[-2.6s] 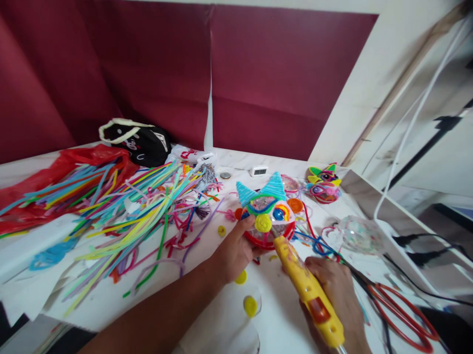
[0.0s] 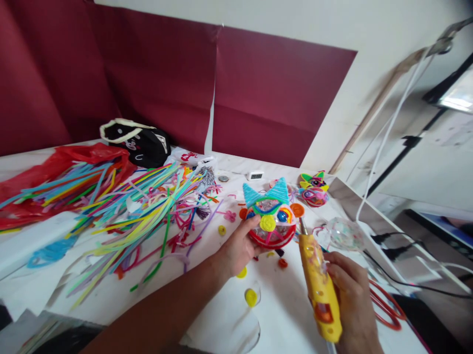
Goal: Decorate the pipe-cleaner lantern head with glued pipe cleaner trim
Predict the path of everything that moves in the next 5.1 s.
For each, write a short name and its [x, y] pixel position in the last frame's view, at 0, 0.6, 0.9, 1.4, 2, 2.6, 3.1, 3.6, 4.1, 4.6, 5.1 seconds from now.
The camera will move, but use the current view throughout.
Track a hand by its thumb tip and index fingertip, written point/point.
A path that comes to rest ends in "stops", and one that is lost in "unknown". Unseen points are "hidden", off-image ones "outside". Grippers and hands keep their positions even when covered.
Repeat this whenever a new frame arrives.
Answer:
pipe-cleaner lantern head with blue ears: [270, 215] [254, 203] [255, 204] [265, 209] [268, 211] stops
yellow hot glue gun: [319, 285] [287, 290] [281, 284] stops
left hand: [259, 215]/[267, 211] [249, 205]/[248, 198] [252, 208]/[247, 199] [264, 218]/[254, 206] [269, 221]/[258, 208] [276, 230]/[263, 210] [280, 235]/[265, 211] [280, 241]/[262, 213] [278, 238]/[261, 212] [276, 231]/[263, 209] [272, 225]/[261, 209]
right hand: [312, 294]/[314, 267] [308, 291]/[287, 275] [299, 288]/[284, 271] [277, 228]/[288, 216] [276, 231]/[290, 217] [279, 229]/[290, 219] [280, 230]/[290, 220] [282, 229]/[290, 220] stops

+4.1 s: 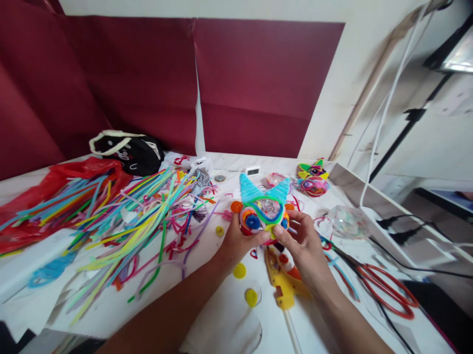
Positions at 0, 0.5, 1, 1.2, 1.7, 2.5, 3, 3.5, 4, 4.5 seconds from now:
pipe-cleaner lantern head with blue ears: [264, 210] [264, 209] [261, 210] [263, 209] [263, 211] [266, 212] [274, 211] [291, 204] stops
bunch of pastel pipe cleaners: [139, 226] [139, 226] [139, 226] [139, 226] [139, 226] [139, 226] [139, 226] [139, 226] [134, 212] [137, 194]
left hand: [272, 235]/[255, 209] [269, 228]/[257, 206] [265, 223]/[255, 206] [265, 222]/[257, 206] [264, 221]/[256, 205] [269, 228]/[256, 205] [275, 228]/[262, 202] [262, 211]/[264, 197] [177, 204]/[184, 201] [175, 197]/[186, 195]
right hand: [275, 226]/[285, 215] [274, 224]/[284, 215] [277, 223]/[282, 213] [275, 224]/[282, 213] [273, 225]/[282, 214] [272, 229]/[286, 217] [264, 237]/[292, 209] [281, 228]/[307, 207] [282, 228]/[307, 205] [284, 228]/[309, 203]

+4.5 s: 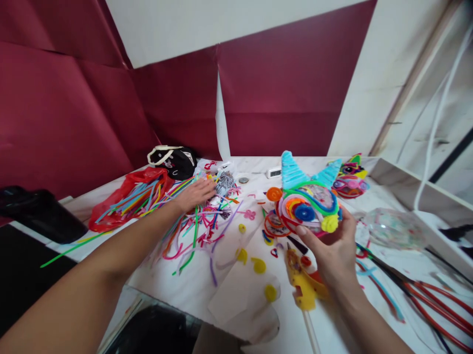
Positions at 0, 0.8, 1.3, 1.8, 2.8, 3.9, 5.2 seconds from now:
pipe-cleaner lantern head with blue ears: [309, 203] [305, 202] [303, 203] [301, 204] stops
left hand: [204, 196]/[213, 195] [211, 191]/[208, 189] [207, 184]/[205, 180] [223, 194]/[220, 192] [217, 172]/[218, 169] [259, 195]/[254, 194] [172, 195]/[168, 193]
right hand: [297, 225]/[330, 203] [294, 224]/[328, 204] [292, 226]/[326, 204] [291, 226]/[326, 204] stops

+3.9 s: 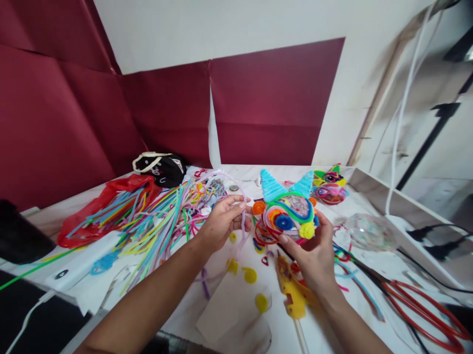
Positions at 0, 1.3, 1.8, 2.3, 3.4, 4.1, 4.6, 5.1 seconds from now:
bunch of pastel pipe cleaners: [163, 231] [163, 231] [159, 224] hidden [162, 218] [161, 222] stops
left hand: [250, 204]/[245, 202] [159, 204]/[155, 203] [175, 234]/[167, 227] unknown

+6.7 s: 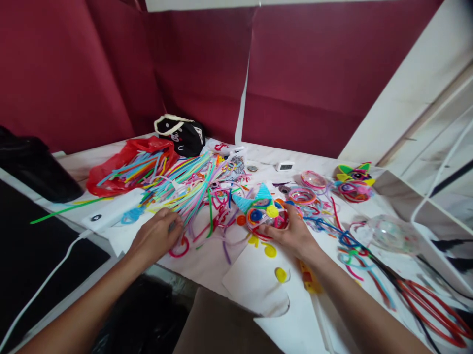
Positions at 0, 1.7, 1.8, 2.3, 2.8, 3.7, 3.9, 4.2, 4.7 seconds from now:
pipe-cleaner lantern head with blue ears: [263, 211] [253, 209] [253, 209] [253, 209] [251, 211] [282, 181] [290, 179] [292, 175] [293, 176]
long lilac pipe cleaner: hidden [209, 274] [251, 254] [299, 173] [279, 173] [380, 135] [396, 139] [367, 179] [382, 164]
bunch of pastel pipe cleaners: [186, 189] [178, 176] [182, 176] [187, 186] stops
left hand: [181, 224]/[180, 228] [202, 183]/[203, 185] [201, 189]/[200, 189] [239, 218]/[230, 226] [246, 224]/[238, 225] [270, 197]/[264, 189] unknown
right hand: [261, 225]/[281, 203] outside [274, 314]/[261, 318] [286, 197]/[285, 206] [274, 199]/[270, 200] [330, 187]/[320, 193] [338, 191]/[327, 195] [344, 195]/[334, 201] [337, 202]/[327, 204]

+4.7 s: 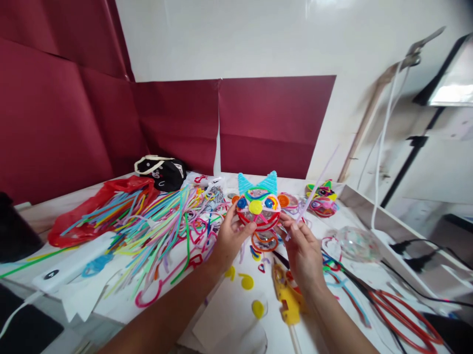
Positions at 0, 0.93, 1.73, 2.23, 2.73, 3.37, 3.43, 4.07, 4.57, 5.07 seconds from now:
pipe-cleaner lantern head with blue ears: [259, 203] [262, 207] [259, 211] [254, 211] [249, 211] [253, 217] [253, 217] [256, 218] [258, 221] [261, 222]
long lilac pipe cleaner: [316, 187] [307, 186] [297, 179] [292, 175] [295, 166] [278, 174] [267, 173] [313, 217] [299, 264] [295, 277]
left hand: [256, 221]/[240, 200] [246, 216]/[236, 212] [254, 231]/[248, 208] [252, 228]/[240, 208] [249, 227]/[240, 207] [255, 234]/[239, 210] [255, 234]/[240, 210] [259, 238]/[243, 212] [261, 243]/[245, 215] [264, 245]/[245, 216]

